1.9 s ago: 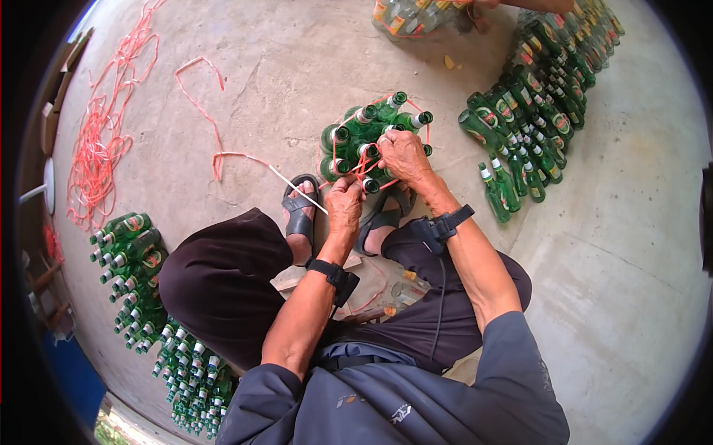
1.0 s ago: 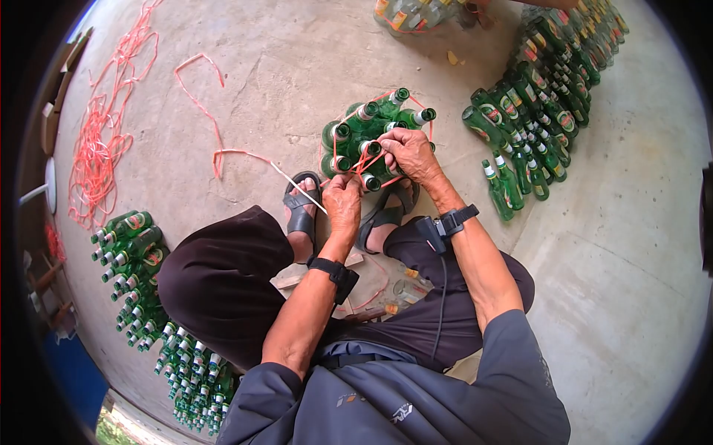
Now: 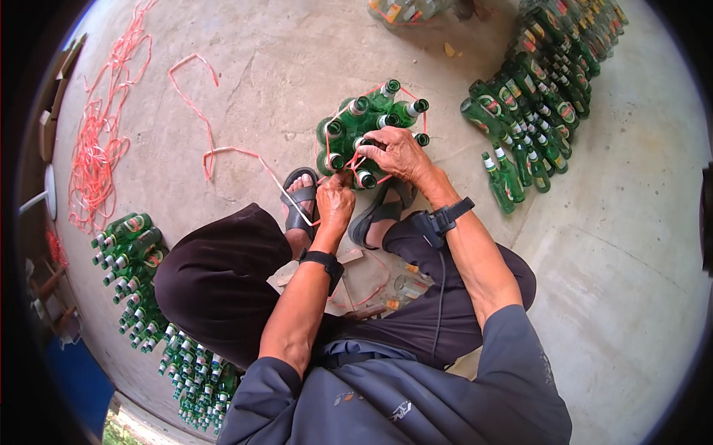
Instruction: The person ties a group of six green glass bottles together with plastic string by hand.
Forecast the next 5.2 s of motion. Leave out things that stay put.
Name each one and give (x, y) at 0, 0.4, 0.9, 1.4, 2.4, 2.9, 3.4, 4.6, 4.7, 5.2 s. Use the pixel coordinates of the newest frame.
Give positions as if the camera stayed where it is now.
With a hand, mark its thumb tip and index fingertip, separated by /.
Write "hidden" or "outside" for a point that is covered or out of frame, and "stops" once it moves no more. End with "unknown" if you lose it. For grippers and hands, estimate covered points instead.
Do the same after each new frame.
red plastic string: (354, 162) (352, 162) (354, 163) (351, 166) (359, 170) (361, 171) (362, 171) (375, 176) stops
left hand: (346, 178)/(347, 177) (348, 181)/(348, 179) (349, 183)/(346, 185) (349, 185)/(349, 188) (353, 189)/(357, 196) (392, 191)/(395, 196) (369, 192)/(367, 174) (370, 185)/(365, 170) (372, 183)/(367, 172) (380, 164)/(381, 164)
right hand: (361, 151)/(367, 140) (363, 148)/(366, 142) (364, 150)/(371, 139) (389, 143)/(393, 134) (394, 168)/(392, 166) (381, 177)/(379, 178) (383, 170)/(386, 176) (385, 181)/(389, 185) (387, 182)/(390, 188) (379, 170)/(381, 180)

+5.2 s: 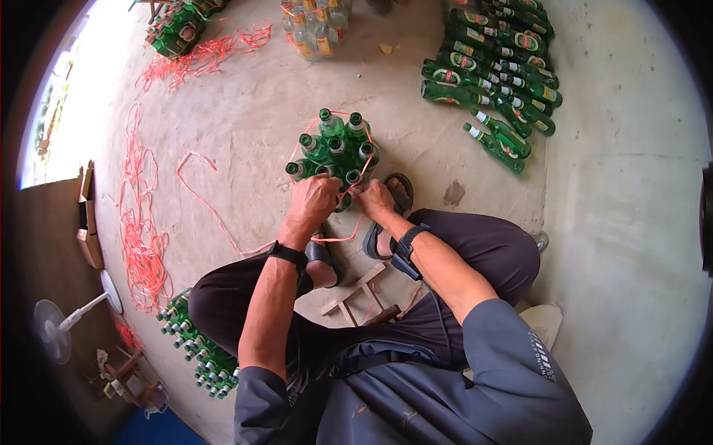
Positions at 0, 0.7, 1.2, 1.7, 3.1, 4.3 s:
red plastic string: (346, 191) (352, 188) (346, 191) (340, 190) (335, 184) (336, 178)
left hand: (334, 185)/(338, 184) (335, 191)/(337, 189) (334, 186)/(334, 187) (330, 184)/(326, 185) (327, 167)/(325, 165) (325, 147)/(337, 136)
right hand: (350, 188)/(359, 194) (342, 191)/(348, 199) (343, 192)/(351, 202) (342, 191)/(348, 202) (340, 193)/(342, 196) (342, 184)/(343, 193)

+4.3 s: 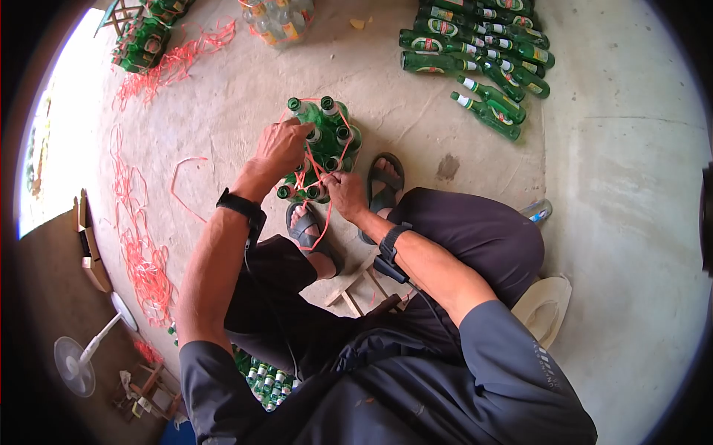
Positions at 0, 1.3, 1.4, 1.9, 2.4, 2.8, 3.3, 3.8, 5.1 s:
left hand: (297, 140)/(310, 126) (298, 125)/(309, 122) (302, 125)/(308, 122) (303, 120)/(304, 120) (304, 114)/(304, 122) (312, 119)/(315, 123) (319, 130)/(311, 128) (315, 137)/(313, 127) (299, 147)/(304, 142)
right hand: (323, 175)/(326, 184) (325, 174)/(326, 183) (326, 174)/(326, 182) (326, 174)/(329, 184) (325, 176)/(328, 183) (327, 182)/(330, 182) (330, 181)/(333, 182) (336, 184)/(338, 181) (328, 181)/(334, 186)

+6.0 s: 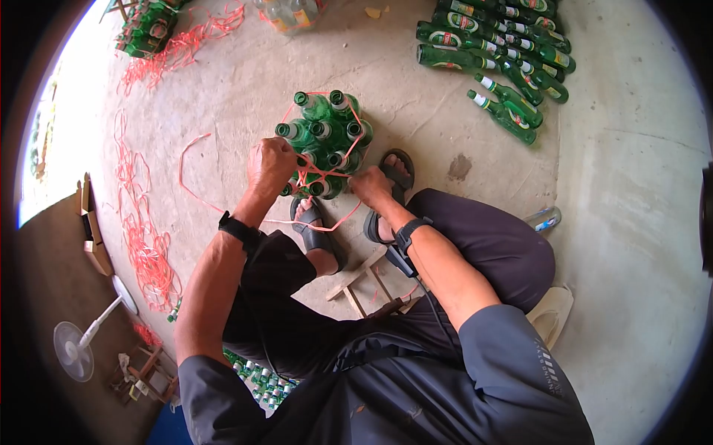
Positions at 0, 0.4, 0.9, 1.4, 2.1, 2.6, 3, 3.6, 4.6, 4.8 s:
red plastic string: (319, 171) (317, 172) (320, 173) (327, 170) (349, 167) (350, 173) (349, 174) (345, 188) (335, 174) (330, 176)
left hand: (285, 148)/(286, 152) (286, 154)/(292, 153) (285, 141)/(289, 149) (288, 152)/(295, 155) (326, 197)/(318, 171) (317, 203)/(314, 180) (324, 198)/(318, 180) (355, 208)/(348, 211) (377, 197)/(371, 196) (340, 215)/(337, 198)
right hand: (354, 180)/(358, 182) (354, 181)/(357, 183) (351, 190)/(352, 189) (374, 172)/(382, 171) (392, 176)/(393, 174) (391, 183)/(393, 180) (393, 186)/(395, 183) (390, 204)/(393, 203) (344, 177)/(351, 180) (344, 174)/(350, 176)

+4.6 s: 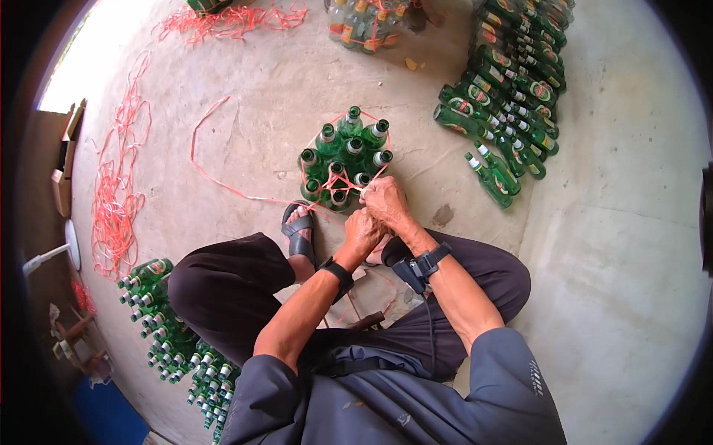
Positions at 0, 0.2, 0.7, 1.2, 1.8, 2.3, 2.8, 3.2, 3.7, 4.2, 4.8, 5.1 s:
red plastic string: (354, 187) (354, 186) (364, 187) (361, 173) (373, 174) (376, 175) (378, 169) (375, 170) (370, 172) (364, 169) (363, 166) (364, 162)
left hand: (386, 217)/(378, 216) (363, 218)/(366, 203) (348, 191)/(357, 161) (348, 191)/(357, 173) (347, 192)/(359, 165) (349, 189)/(358, 167) (361, 166)/(373, 163) (363, 170)/(371, 167) (361, 165)/(360, 168) (359, 159)/(352, 161) (353, 144)/(356, 135) (354, 135)/(355, 133)
right hand: (364, 192)/(367, 196) (368, 188)/(370, 192) (369, 183)/(372, 188) (364, 167)/(371, 167) (380, 172)/(387, 178) (375, 175)/(378, 179) (369, 170)/(370, 179) (371, 166)/(375, 179) (370, 174)/(376, 185) (367, 171)/(372, 182) stops

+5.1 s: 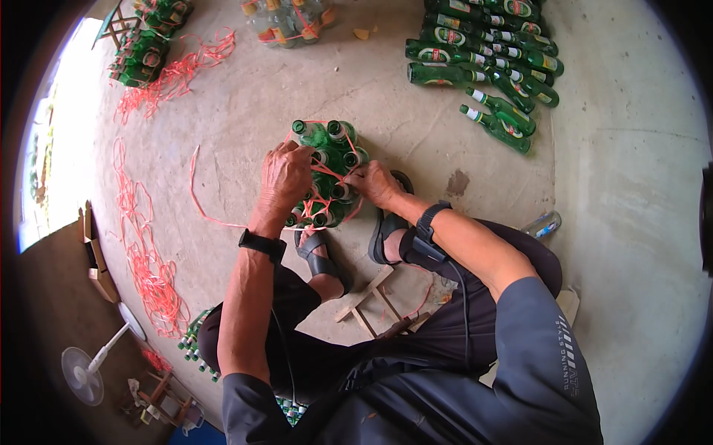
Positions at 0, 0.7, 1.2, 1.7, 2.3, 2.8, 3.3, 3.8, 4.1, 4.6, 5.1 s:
red plastic string: (333, 175) (335, 172) (343, 177) (345, 178) (342, 170) (344, 149) (346, 148) (351, 141) (351, 141) (347, 141) (345, 142)
left hand: (305, 156)/(308, 151) (310, 143)/(310, 143) (311, 147)/(313, 152) (350, 188)/(310, 145) (345, 192)/(320, 146) (344, 189)/(340, 165) (344, 194)/(333, 158) (344, 193)/(333, 159) (333, 175)/(320, 148) (334, 150)/(339, 142) (336, 147)/(331, 149)
right hand: (347, 179)/(355, 182) (348, 174)/(354, 179) (371, 188)/(376, 190) (373, 182)/(381, 184) (357, 154)/(362, 153) (346, 138)/(358, 134) (350, 138)/(363, 133) (358, 137)/(365, 133) (351, 144)/(358, 145) (341, 144)/(354, 147) (344, 150)/(349, 148)

